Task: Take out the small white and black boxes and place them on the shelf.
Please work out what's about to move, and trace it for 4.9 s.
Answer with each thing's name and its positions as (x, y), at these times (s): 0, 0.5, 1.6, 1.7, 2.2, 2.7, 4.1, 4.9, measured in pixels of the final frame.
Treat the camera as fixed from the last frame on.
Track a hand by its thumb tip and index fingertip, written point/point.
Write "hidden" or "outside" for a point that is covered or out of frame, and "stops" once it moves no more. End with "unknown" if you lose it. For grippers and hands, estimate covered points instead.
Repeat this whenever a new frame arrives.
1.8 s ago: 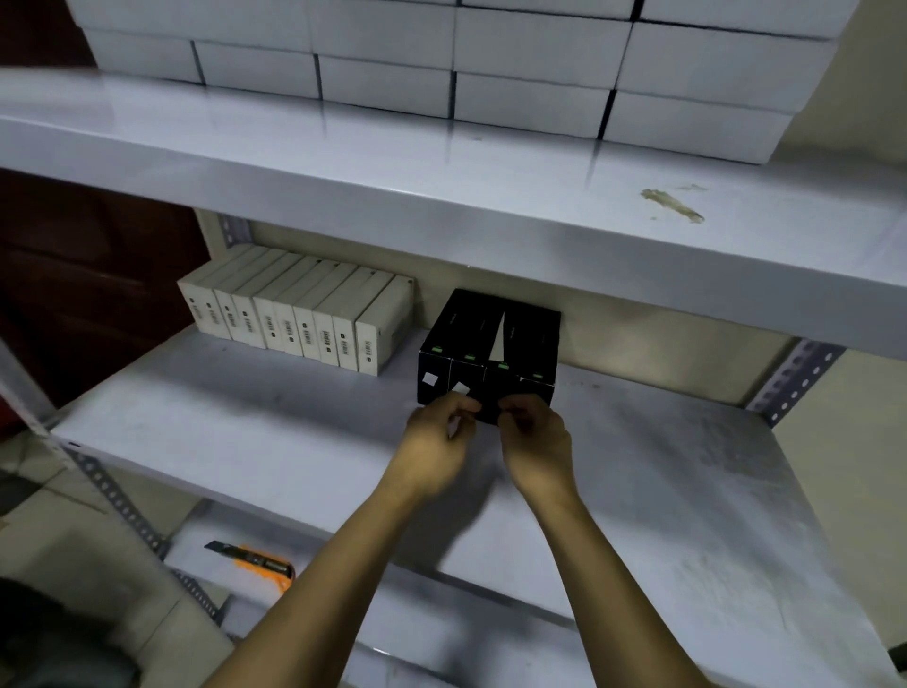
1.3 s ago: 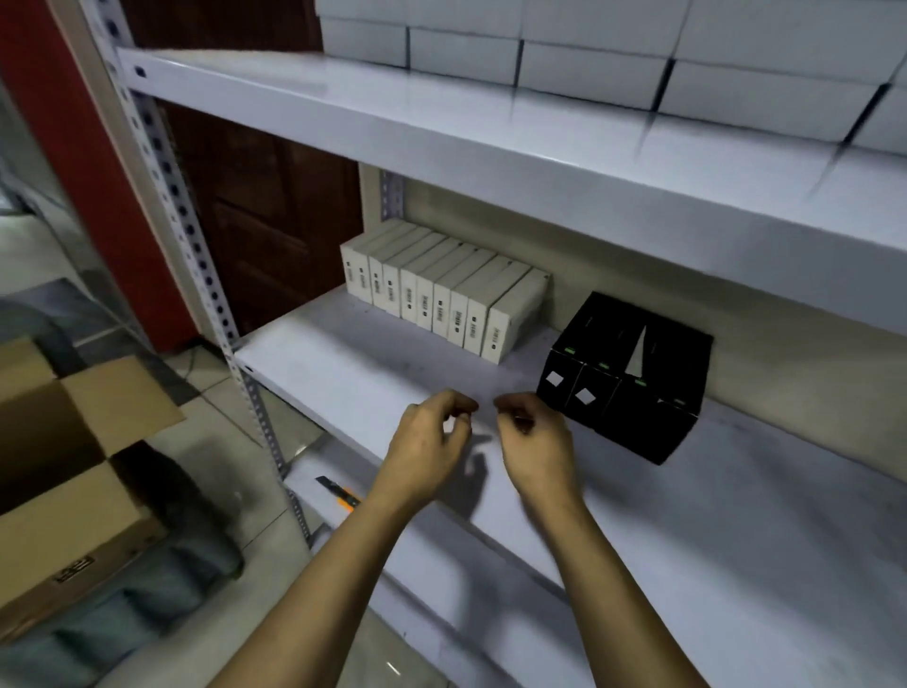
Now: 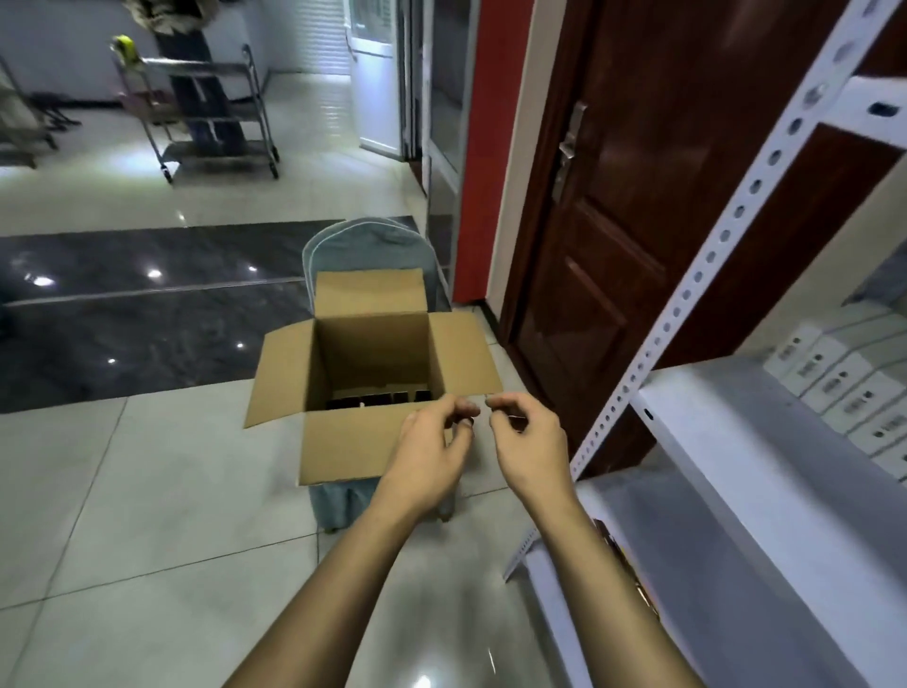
left hand: (464, 418)/(477, 408) (379, 383)/(390, 376) (358, 341)/(362, 337) (357, 339)/(361, 336) (357, 360)/(362, 359) (371, 389)/(370, 385) (380, 423)/(370, 395) (388, 417)/(368, 386)
right hand: (494, 411)/(482, 400) (412, 371)/(402, 364) (399, 332)/(394, 331) (396, 334)/(391, 334) (401, 358)/(398, 359) (398, 388)/(404, 384) (389, 420)/(414, 394) (394, 412)/(416, 402)

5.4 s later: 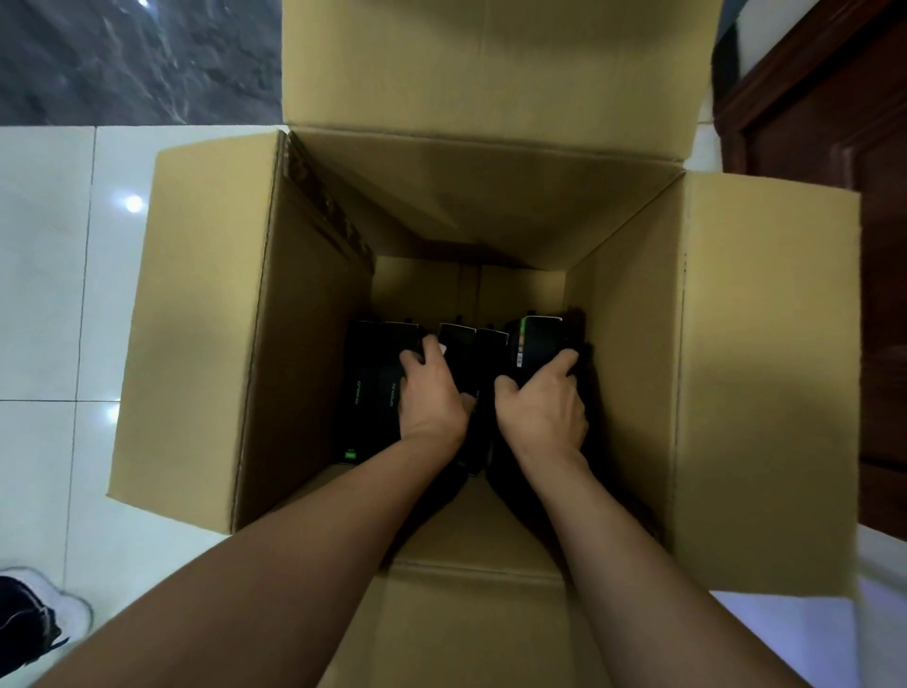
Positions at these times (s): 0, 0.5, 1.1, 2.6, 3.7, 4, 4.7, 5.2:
black box with white sticker: (451, 386) (427, 367) (412, 400) hidden hidden hidden hidden hidden
black box with colorful stripe: (533, 380) (545, 364) (623, 392) hidden hidden hidden hidden hidden
left hand: (464, 395)/(432, 335) (457, 362)/(413, 319) (461, 395)/(380, 291) unknown
right hand: (508, 377)/(570, 347) (520, 368)/(590, 316) (593, 388)/(750, 290) unknown

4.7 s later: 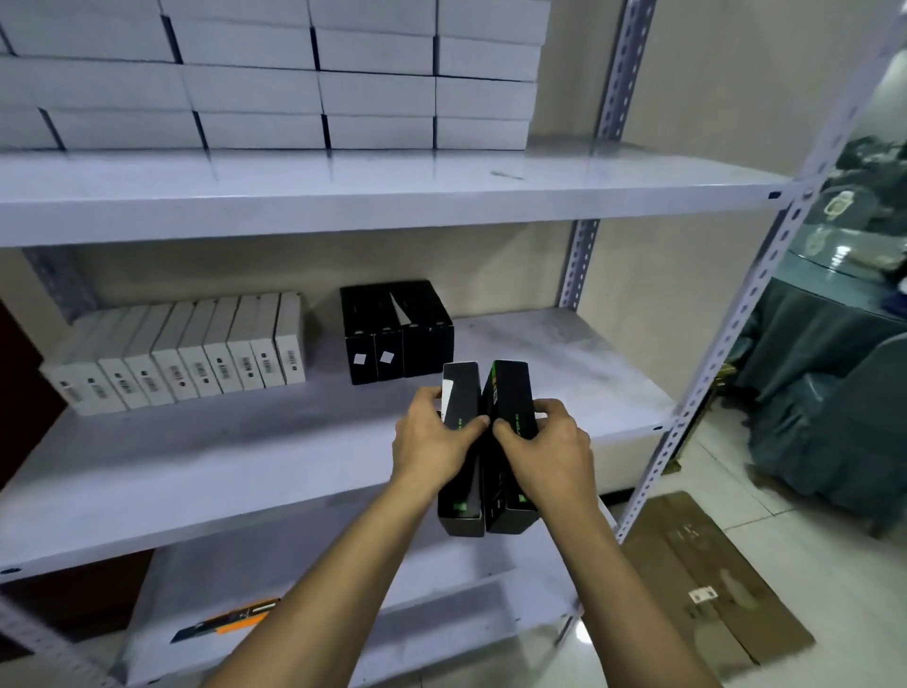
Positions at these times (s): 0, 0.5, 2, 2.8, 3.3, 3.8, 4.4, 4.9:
black box with white sticker: (461, 447) (474, 420) (471, 350) (458, 325) (455, 327) (455, 327) (455, 327) hidden
black box with colorful stripe: (509, 445) (505, 413) (490, 348) (478, 323) (475, 328) (475, 328) (475, 328) hidden
left hand: (486, 414)/(451, 390) (472, 377)/(454, 361) (484, 363)/(463, 346) (476, 354)/(466, 341) (470, 360)/(465, 343) (405, 392)/(402, 376) (221, 505)/(219, 481) outside
right hand: (499, 417)/(526, 406) (499, 374)/(521, 366) (519, 336)/(509, 332) (508, 331)/(500, 328) (496, 346)/(494, 347) (428, 377)/(414, 371) (255, 461)/(236, 455) outside

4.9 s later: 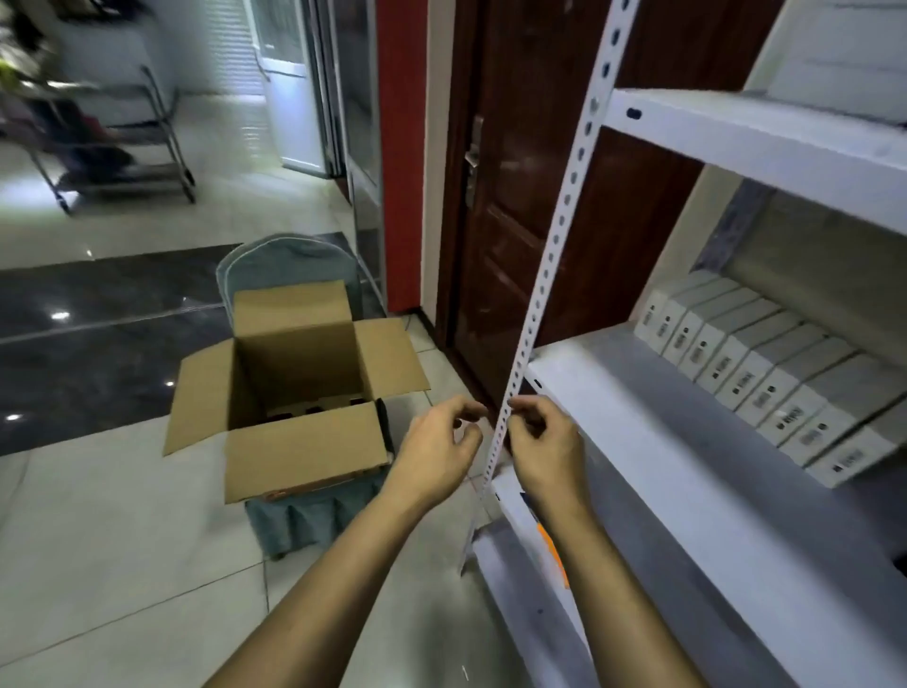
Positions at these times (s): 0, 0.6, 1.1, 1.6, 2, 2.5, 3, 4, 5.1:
black box with large shipping label: hidden (311, 412) (311, 412) (311, 412) (311, 412) (311, 412) (311, 412) (322, 436) (328, 404)
left hand: (470, 425)/(484, 410) (319, 417)/(328, 399) (286, 384)/(296, 372) (288, 359)/(292, 353) (275, 362)/(278, 357) (270, 374)/(275, 370) (279, 398)/(275, 392) (297, 433)/(282, 417) (302, 428)/(281, 396)
right hand: (511, 415)/(503, 400) (353, 397)/(343, 386) (316, 364)/(310, 359) (319, 340)/(315, 338) (320, 346)/(316, 344) (315, 364)/(311, 362) (313, 394)/(313, 392) (308, 440)/(334, 422) (321, 408)/(337, 387)

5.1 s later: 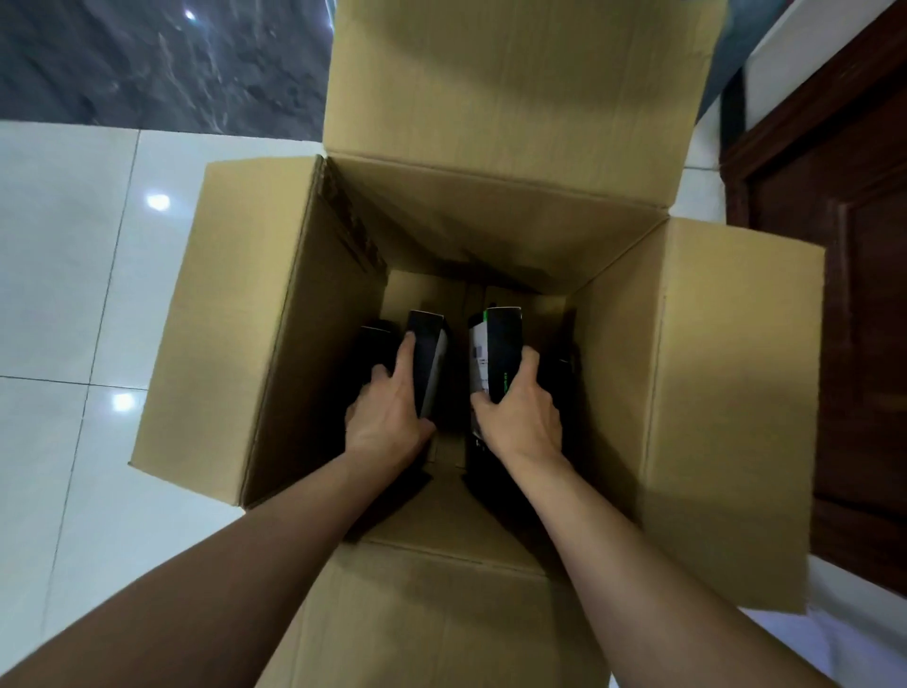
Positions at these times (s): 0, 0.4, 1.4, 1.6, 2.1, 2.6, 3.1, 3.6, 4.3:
black box with green lettering: (424, 374) (415, 378) (422, 354) (445, 393) hidden hidden hidden hidden hidden
black box with large shipping label: (496, 377) (512, 378) (629, 441) (687, 575) hidden hidden hidden hidden hidden
left hand: (428, 424)/(405, 330) (442, 428)/(381, 327) (464, 452)/(369, 257) (495, 518)/(405, 260) outside/(859, 629) unknown
right hand: (479, 392)/(529, 345) (495, 395)/(557, 326) (601, 455)/(755, 370) (671, 551)/(867, 489) unknown

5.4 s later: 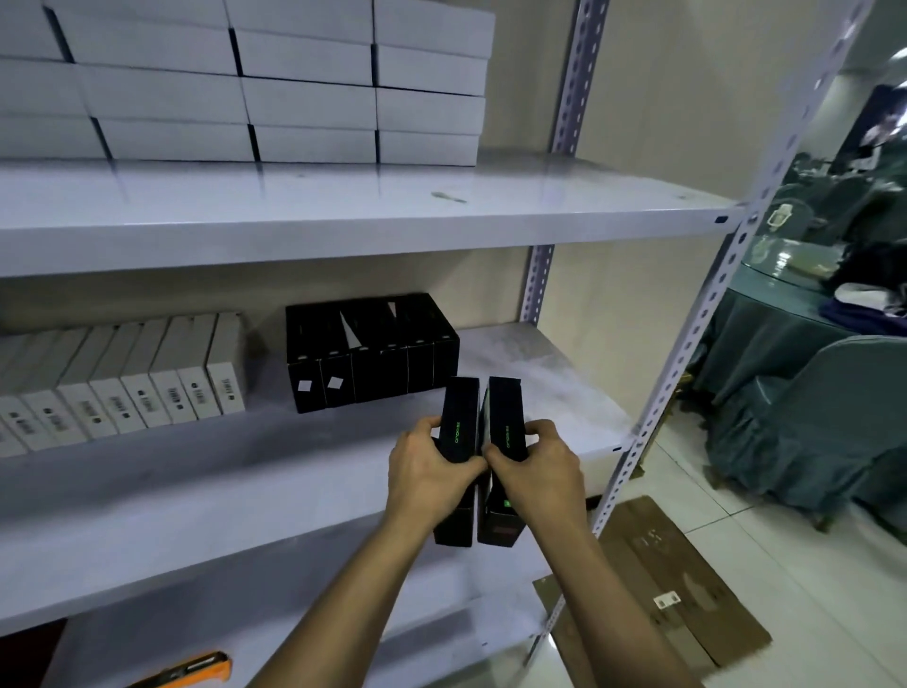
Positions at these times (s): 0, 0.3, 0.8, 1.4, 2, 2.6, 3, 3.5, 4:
black box with green lettering: (458, 458) (464, 444) (478, 421) (495, 383) (482, 362) (473, 345) (465, 333) stops
black box with large shipping label: (503, 458) (504, 445) (511, 422) (522, 381) (505, 357) (495, 339) (486, 330) stops
left hand: (493, 457)/(454, 419) (487, 432)/(458, 402) (486, 404)/(469, 384) (503, 391)/(485, 362) (491, 380)/(472, 359) (483, 360)/(477, 362) (488, 362)/(469, 345) (481, 371)/(472, 355) (420, 411)/(409, 395)
right hand: (486, 440)/(519, 428) (486, 414)/(519, 409) (514, 394)/(524, 388) (535, 369)/(537, 363) (526, 354)/(524, 348) (515, 344)/(516, 343) (509, 342)/(504, 339) (501, 363)/(495, 355) (439, 397)/(426, 386)

